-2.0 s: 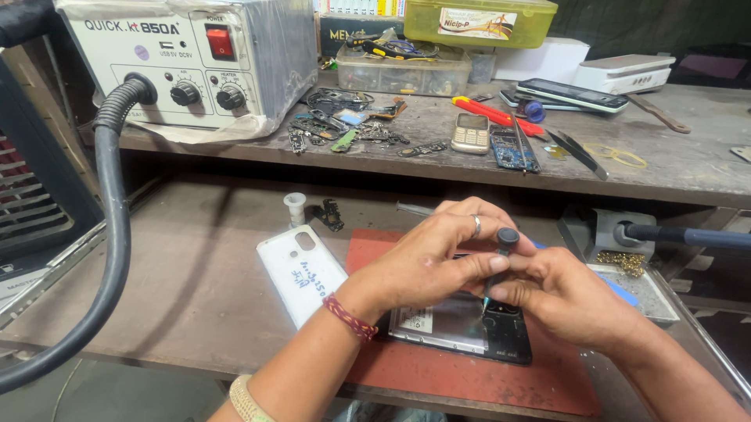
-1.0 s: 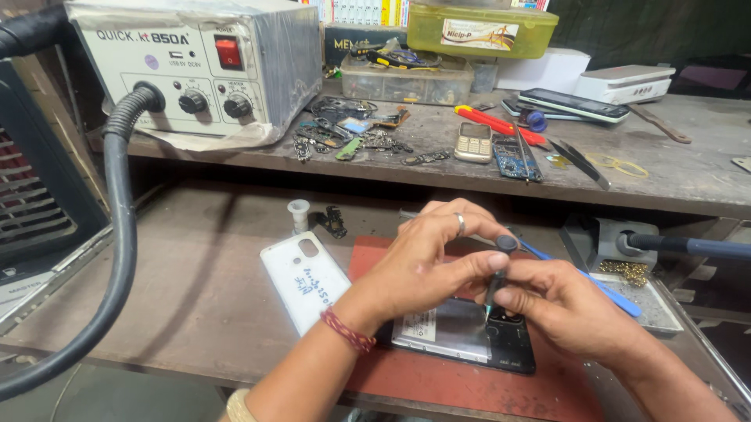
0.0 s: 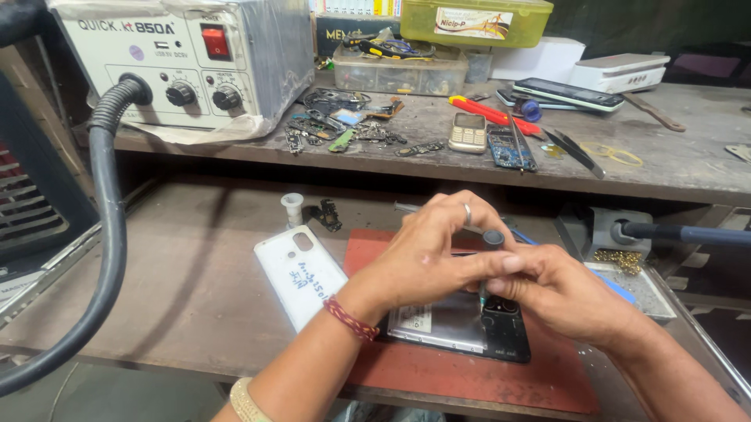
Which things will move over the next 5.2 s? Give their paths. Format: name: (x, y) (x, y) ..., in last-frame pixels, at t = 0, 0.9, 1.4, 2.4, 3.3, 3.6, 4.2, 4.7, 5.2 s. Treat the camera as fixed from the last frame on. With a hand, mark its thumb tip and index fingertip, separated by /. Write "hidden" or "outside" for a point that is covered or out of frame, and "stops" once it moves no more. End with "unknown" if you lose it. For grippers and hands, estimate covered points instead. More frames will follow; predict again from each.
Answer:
black and teal precision screwdriver: (487, 275) (500, 265) (511, 248) (499, 261) (499, 272) (499, 273) (507, 273) (504, 278) (506, 279)
left hand: (518, 263)/(504, 243) (500, 265)/(476, 237) (464, 319)/(463, 291) (468, 326)/(479, 294) (468, 325)/(472, 293) (470, 324)/(466, 293) (476, 317)/(490, 275) (521, 275)/(505, 262) (548, 283)/(495, 256)
right hand: (490, 285)/(470, 279) (495, 281)/(479, 274) (508, 262)/(489, 238) (500, 277)/(482, 259) (499, 287)/(483, 272) (499, 288)/(482, 273) (506, 289)/(490, 277) (509, 306)/(489, 290) (500, 299)/(506, 296)

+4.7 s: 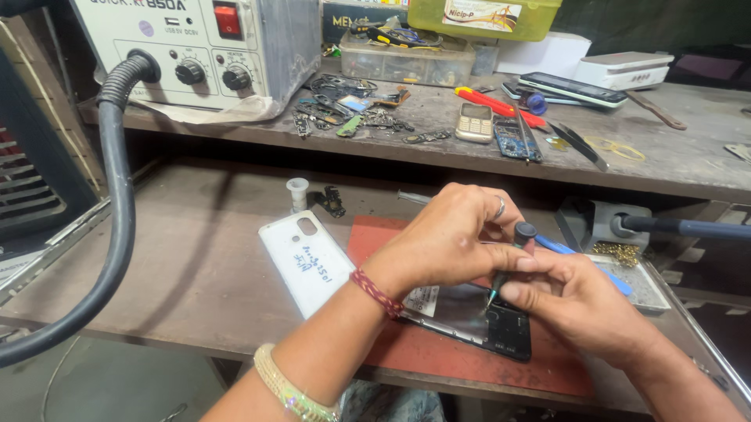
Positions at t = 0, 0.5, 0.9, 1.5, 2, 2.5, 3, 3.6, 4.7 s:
black and teal precision screwdriver: (507, 267) (509, 269) (503, 269) (505, 265) (499, 266) (507, 272) (501, 260) (501, 262) (493, 252)
left hand: (525, 263)/(509, 250) (551, 270)/(499, 244) (529, 267)/(500, 248) (526, 253)/(532, 242) (514, 269)/(489, 249) (526, 266)/(536, 251) (530, 272)/(493, 238) (516, 270)/(477, 248) (517, 264)/(485, 234)
right hand: (510, 295)/(490, 280) (501, 289)/(506, 286) (502, 296)/(493, 288) (497, 292)/(486, 278) (504, 297)/(488, 273) (500, 295)/(491, 296) (494, 292)/(493, 282) (508, 295)/(493, 282) (485, 282)/(483, 277)

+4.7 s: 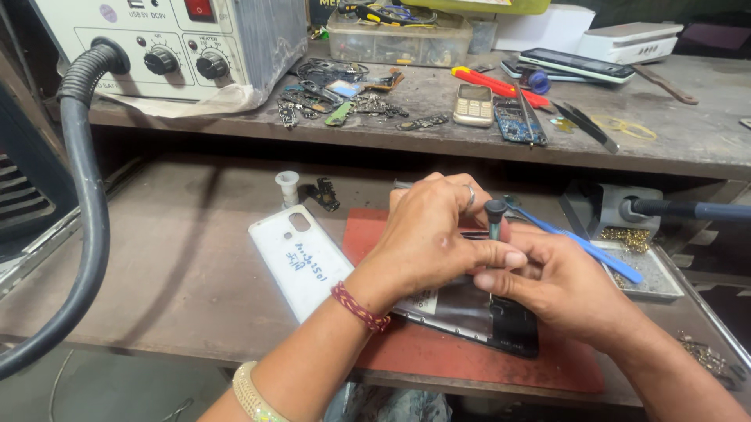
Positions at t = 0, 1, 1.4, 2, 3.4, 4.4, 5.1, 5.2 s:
black and teal precision screwdriver: (493, 252) (504, 263) (502, 265) (495, 260) (505, 263) (503, 257) (501, 264) (500, 267)
left hand: (519, 266)/(484, 233) (528, 264)/(481, 247) (528, 251)/(540, 259) (541, 270)/(473, 250) (513, 258)/(502, 244) (529, 255)/(513, 246) (507, 244)/(529, 239) (512, 250)/(525, 244)
right hand: (484, 283)/(483, 277) (497, 290)/(496, 276) (501, 286)/(479, 253) (495, 289)/(499, 281) (499, 285)/(501, 284) (506, 284)/(482, 270) stops

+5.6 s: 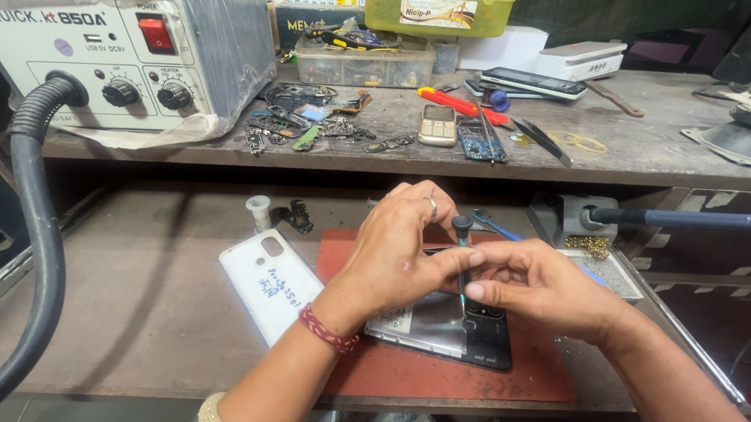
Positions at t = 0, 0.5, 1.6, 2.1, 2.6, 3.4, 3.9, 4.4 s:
left hand: (475, 257)/(446, 240) (488, 254)/(467, 242) (511, 271)/(443, 254) (477, 260)/(471, 255) (500, 275)/(434, 261) (487, 250)/(482, 234) (488, 254)/(451, 244) (515, 254)/(436, 253)
right hand: (470, 291)/(449, 281) (474, 293)/(454, 276) (467, 298)/(463, 286) (471, 292)/(454, 297) (461, 290)/(480, 294) (480, 287)/(461, 284) (464, 295)/(439, 272) (460, 294)/(447, 261)

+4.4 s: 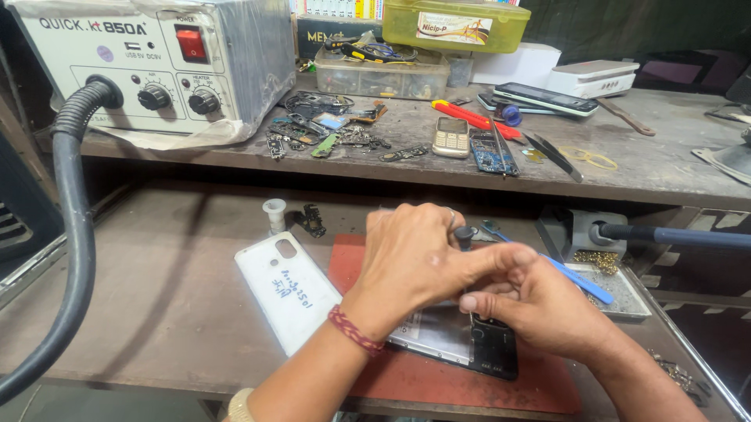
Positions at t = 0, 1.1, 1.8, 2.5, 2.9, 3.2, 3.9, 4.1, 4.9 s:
black and teal precision screwdriver: (467, 279) (498, 247) (520, 230) (491, 257) (492, 260) (494, 264) (483, 278) (478, 273) (485, 273)
black smartphone with back cover off: (445, 329) (442, 329) (450, 292) (447, 309) (447, 310) (448, 310) (446, 316) stops
left hand: (524, 264)/(445, 260) (456, 328)/(459, 285) (459, 263)/(472, 249) (457, 282)/(465, 271) (458, 284)/(467, 275) (459, 286)/(467, 276) (505, 274)/(521, 245) (502, 269)/(499, 231) (502, 280)/(482, 264)
right hand: (467, 302)/(456, 268) (497, 272)/(500, 250) (515, 256)/(513, 241) (483, 280)/(478, 274) (483, 283)/(474, 272) (484, 288)/(473, 274) (481, 301)/(477, 294) (475, 306)/(474, 296) (477, 307)/(466, 289)

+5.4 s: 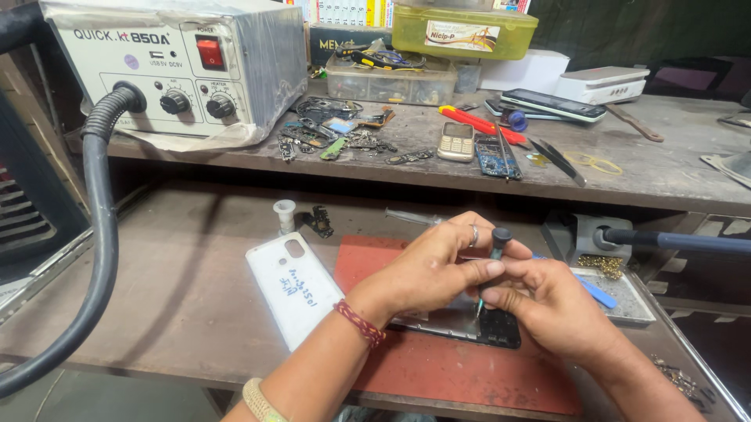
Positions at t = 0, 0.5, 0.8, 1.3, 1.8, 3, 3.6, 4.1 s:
left hand: (510, 267)/(509, 258) (522, 283)/(494, 260) (507, 222)/(527, 237) (524, 232)/(509, 234) (504, 255)/(518, 235) (511, 266)/(513, 252) (494, 267)/(499, 258) (508, 289)/(477, 270)
right hand: (481, 297)/(466, 287) (478, 297)/(485, 297) (475, 296)/(470, 293) (475, 290)/(475, 276) (488, 290)/(473, 273) (479, 298)/(469, 281) (485, 304)/(472, 289) (488, 299)/(476, 296)

